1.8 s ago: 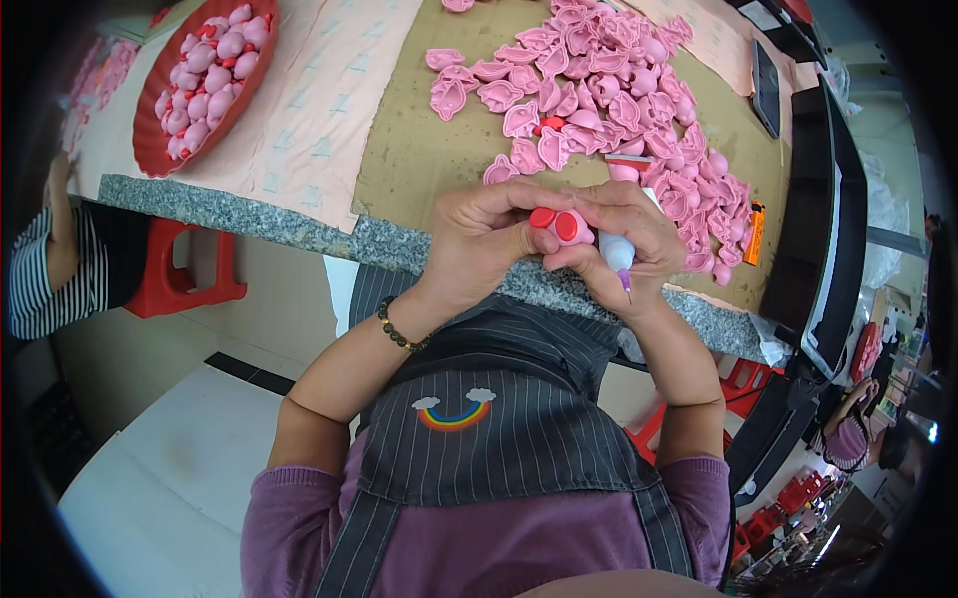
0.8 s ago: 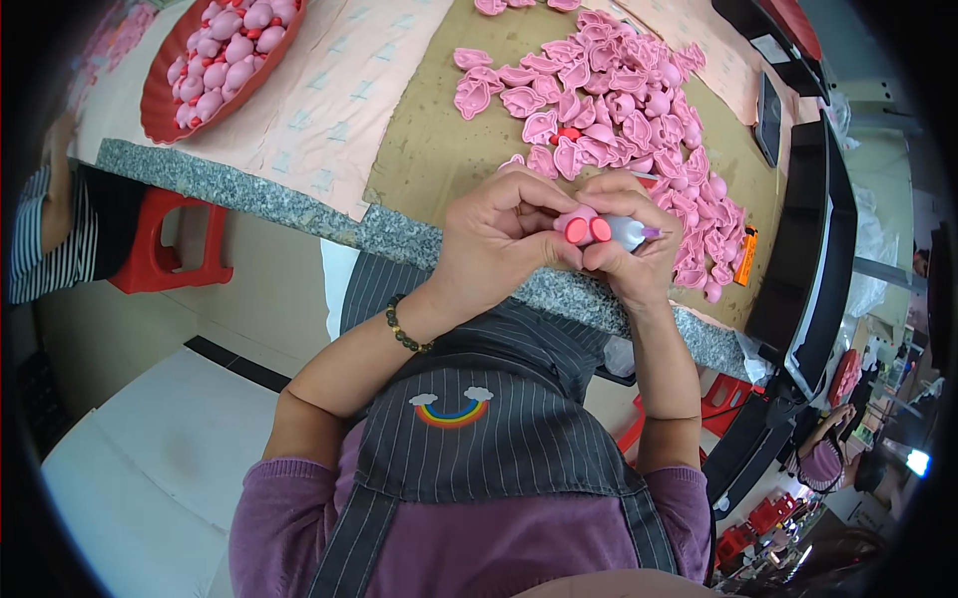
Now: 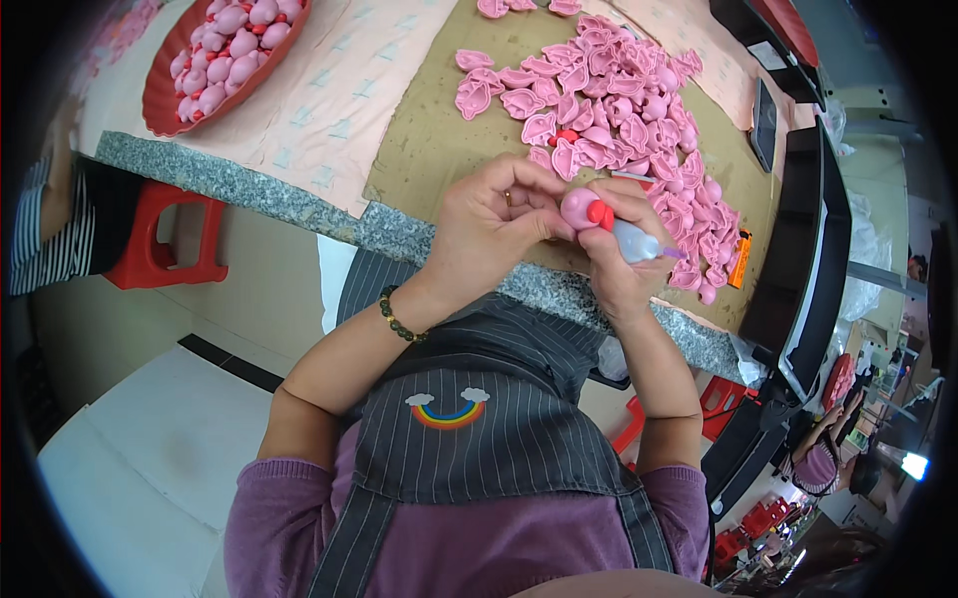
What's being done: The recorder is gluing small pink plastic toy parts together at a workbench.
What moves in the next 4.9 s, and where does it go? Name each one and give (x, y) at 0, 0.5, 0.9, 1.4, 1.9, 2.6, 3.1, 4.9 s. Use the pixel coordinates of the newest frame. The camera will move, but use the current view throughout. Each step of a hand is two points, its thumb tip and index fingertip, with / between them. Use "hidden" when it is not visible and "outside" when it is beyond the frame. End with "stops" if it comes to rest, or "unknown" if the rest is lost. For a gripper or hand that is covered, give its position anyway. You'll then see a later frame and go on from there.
pink plastic toy with red feet: (584, 209) (578, 203) (564, 209) (557, 214) (558, 215) (559, 213) (574, 203) (566, 226)
small glue bottle with purple nozzle: (636, 244) (652, 226) (631, 218) (624, 225) (625, 226) (626, 224) (645, 229) hidden
left hand: (564, 218)/(569, 187) (560, 214)/(574, 180) (556, 213)/(566, 189) (544, 215)/(558, 190) (544, 216)/(560, 193) (544, 216)/(557, 192) (567, 219)/(583, 175) (554, 240)/(566, 208)
right hand: (577, 238)/(594, 195) (599, 209)/(596, 189) (579, 216)/(576, 203) (572, 222)/(570, 209) (573, 223)/(570, 210) (573, 219)/(571, 206) (599, 231)/(593, 193) unknown

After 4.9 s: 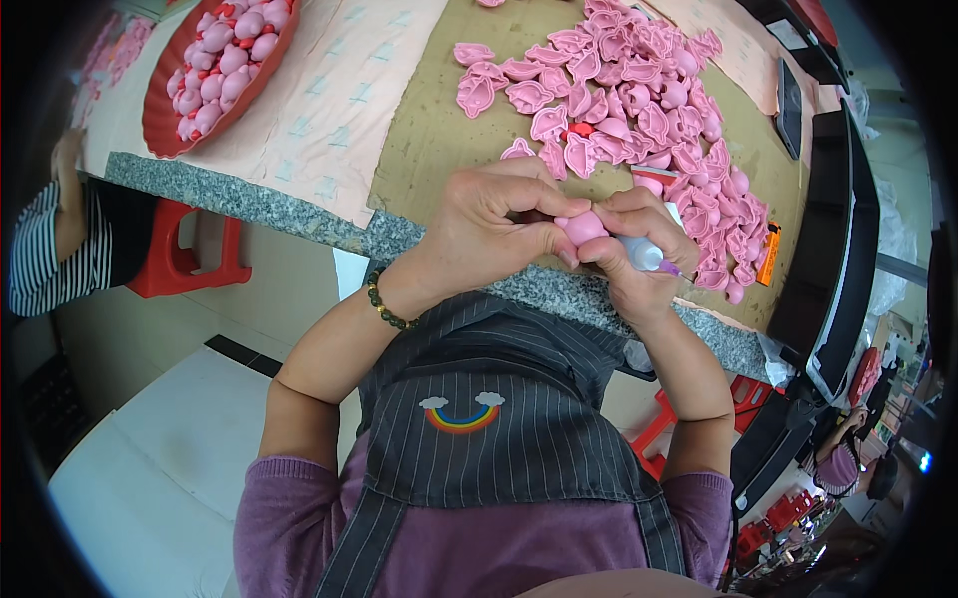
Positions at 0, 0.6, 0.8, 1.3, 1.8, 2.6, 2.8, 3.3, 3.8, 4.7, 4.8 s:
pink plastic toy with red feet: (581, 229) (585, 219) (588, 222) (586, 226) (585, 205) (575, 226) (572, 224) (582, 219) (576, 225) (582, 200) (591, 211)
small glue bottle with purple nozzle: hidden (626, 242) (626, 239) (625, 246) (645, 233) (620, 258) (617, 257) (631, 237) (620, 254) (640, 225) (633, 232)
left hand: (569, 244)/(580, 210) (574, 226)/(589, 201) (564, 222)/(587, 203) (559, 225)/(584, 214) (566, 217)/(594, 186) (569, 227)/(582, 207) (567, 223)/(580, 204) (574, 232)/(588, 199) (569, 233)/(578, 212) (577, 219)/(588, 175) (574, 224)/(592, 189)

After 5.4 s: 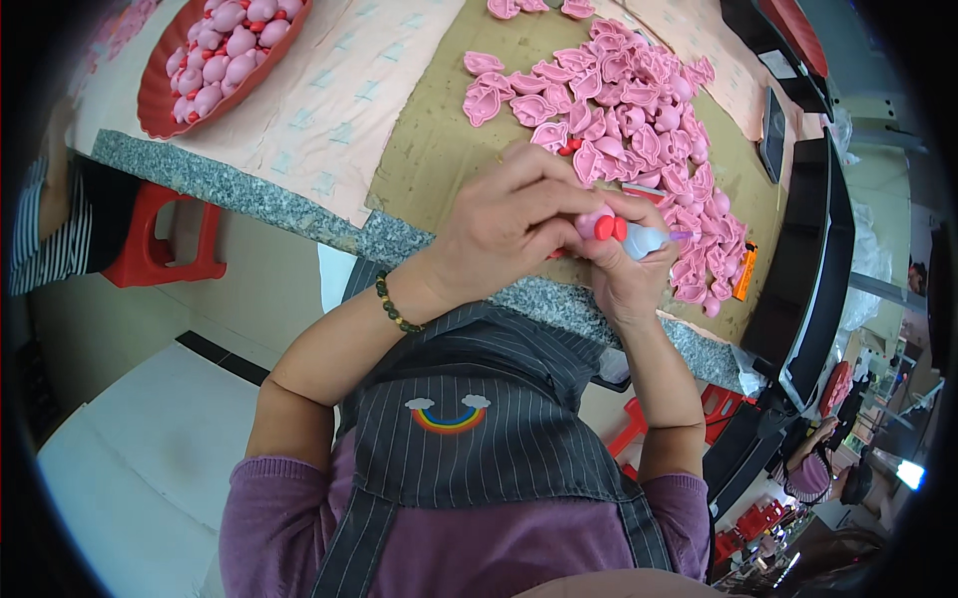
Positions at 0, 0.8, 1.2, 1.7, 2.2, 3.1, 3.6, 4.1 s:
pink plastic toy with red feet: (599, 224) (577, 213) (576, 211) (573, 217) (571, 214) (538, 198) (533, 206) (568, 312)
small glue bottle with purple nozzle: (645, 239) (641, 239) (641, 220) (638, 225) (633, 222) (596, 192) (590, 198) (639, 309)
left hand: (568, 220)/(587, 203) (564, 218)/(580, 190) (558, 216)/(568, 192) (559, 224)/(570, 199) (558, 221)/(567, 196) (520, 188)/(538, 173) (528, 199)/(545, 184) (557, 303)/(565, 277)
right hand: (589, 246)/(595, 197) (591, 226)/(596, 210) (596, 214)/(592, 204) (588, 222)/(589, 217) (590, 220)/(588, 219) (568, 215)/(565, 220) (555, 218)/(554, 212) (585, 320)/(581, 311)

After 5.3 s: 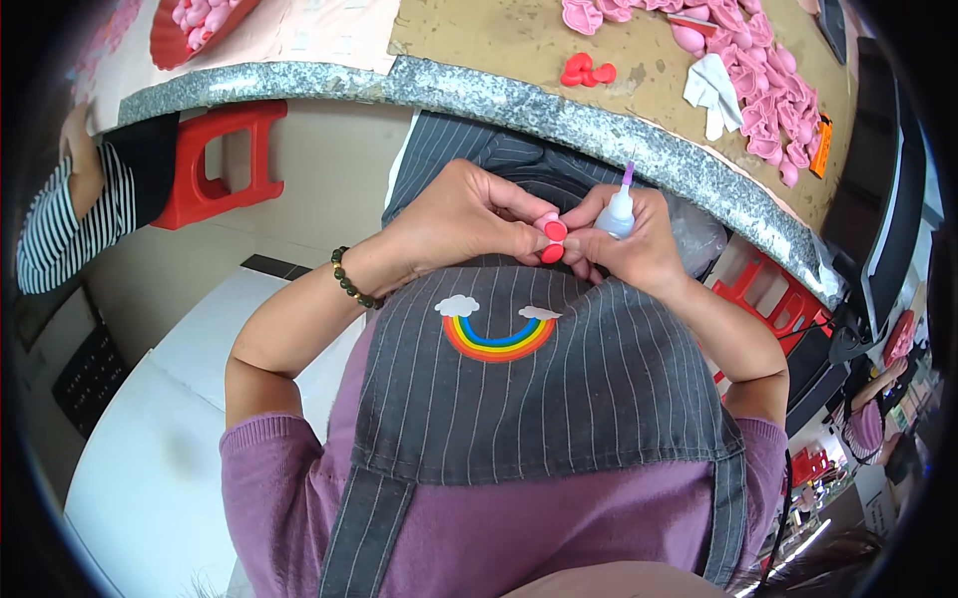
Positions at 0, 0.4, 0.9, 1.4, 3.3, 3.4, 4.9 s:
pink plastic toy with red feet: (552, 233) (543, 219) (543, 216) (545, 208) (566, 97) (567, 98) (573, 93)
small glue bottle with purple nozzle: (617, 214) (605, 197) (605, 192) (616, 200) (628, 116) (626, 117) (662, 125)
left hand: (547, 237)/(553, 220) (534, 219)/(543, 206) (536, 215)/(545, 202) (535, 220)/(554, 191) (537, 81)/(583, 85) (542, 87)/(584, 86) (567, 100)/(574, 72)
right hand: (568, 237)/(565, 232) (559, 219)/(555, 219) (557, 217)/(560, 213) (565, 213)/(561, 202) (551, 127)/(558, 71) (549, 128)/(557, 73) (598, 105)/(593, 89)

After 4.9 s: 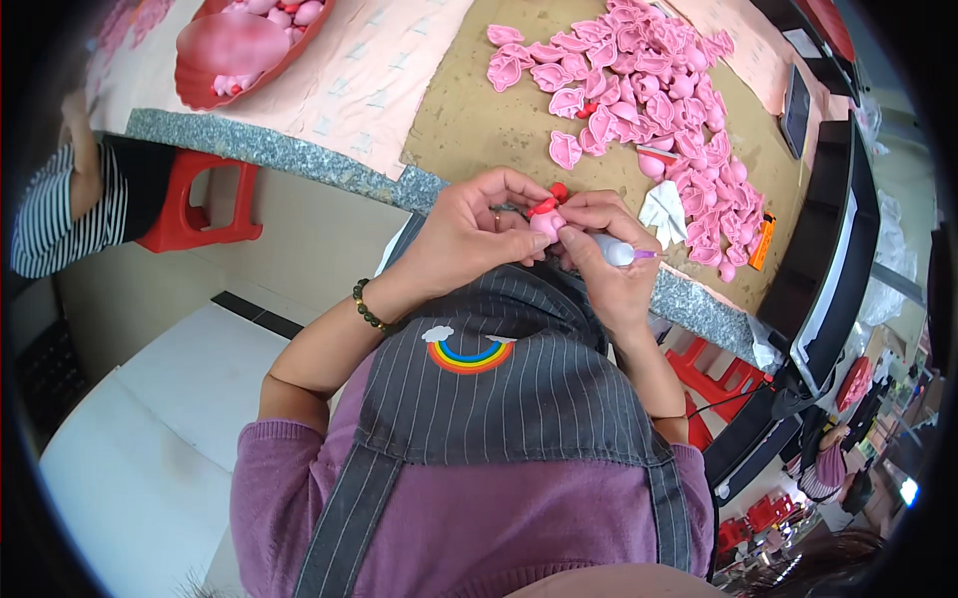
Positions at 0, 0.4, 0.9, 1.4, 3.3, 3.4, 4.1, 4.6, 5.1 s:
small glue bottle with purple nozzle: (614, 251) (621, 235) (623, 230) (619, 237) (617, 240) (617, 240) (622, 227) (618, 239) (617, 239)
left hand: (541, 230)/(550, 202) (545, 221)/(557, 193) (546, 217)/(565, 191) (545, 225)/(561, 200) (543, 228)/(561, 200) (543, 228)/(562, 200) (547, 210)/(565, 195) (546, 227)/(561, 207) unknown

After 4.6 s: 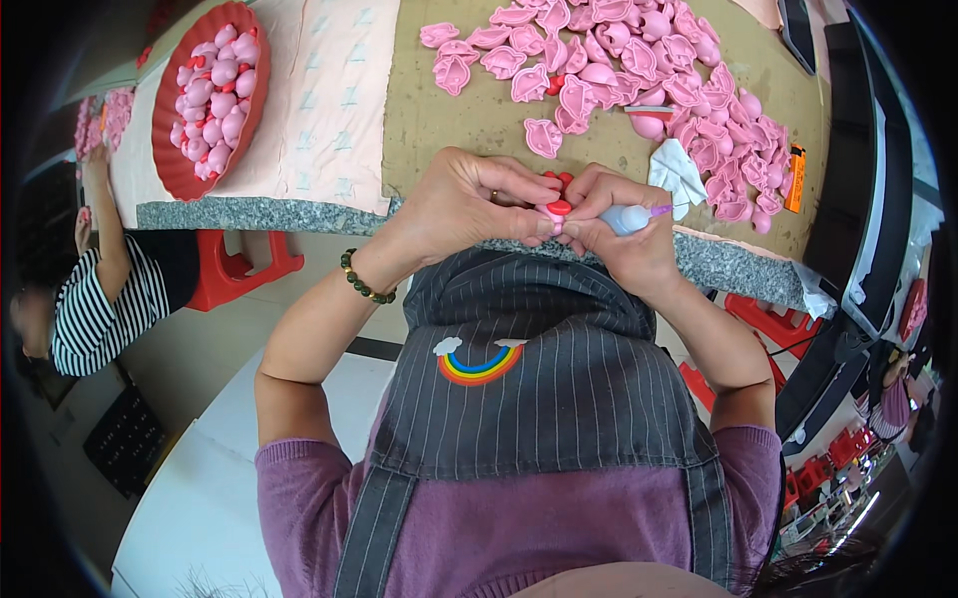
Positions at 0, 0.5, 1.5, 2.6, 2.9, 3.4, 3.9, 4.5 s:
pink plastic toy with red feet: (555, 218) (556, 218) (556, 216) (554, 191) (547, 175) (544, 168) (488, 151) (162, 94)
small glue bottle with purple nozzle: (627, 218) (627, 218) (627, 218) (631, 199) (632, 181) (627, 172) (634, 180) (574, 216)
right hand: (565, 224)/(572, 226) (566, 221)/(571, 224) (567, 222)/(574, 223) (569, 194)/(576, 194) (575, 180)/(570, 169) (566, 171)/(564, 156) (577, 174)/(577, 160) (566, 191)/(555, 163)

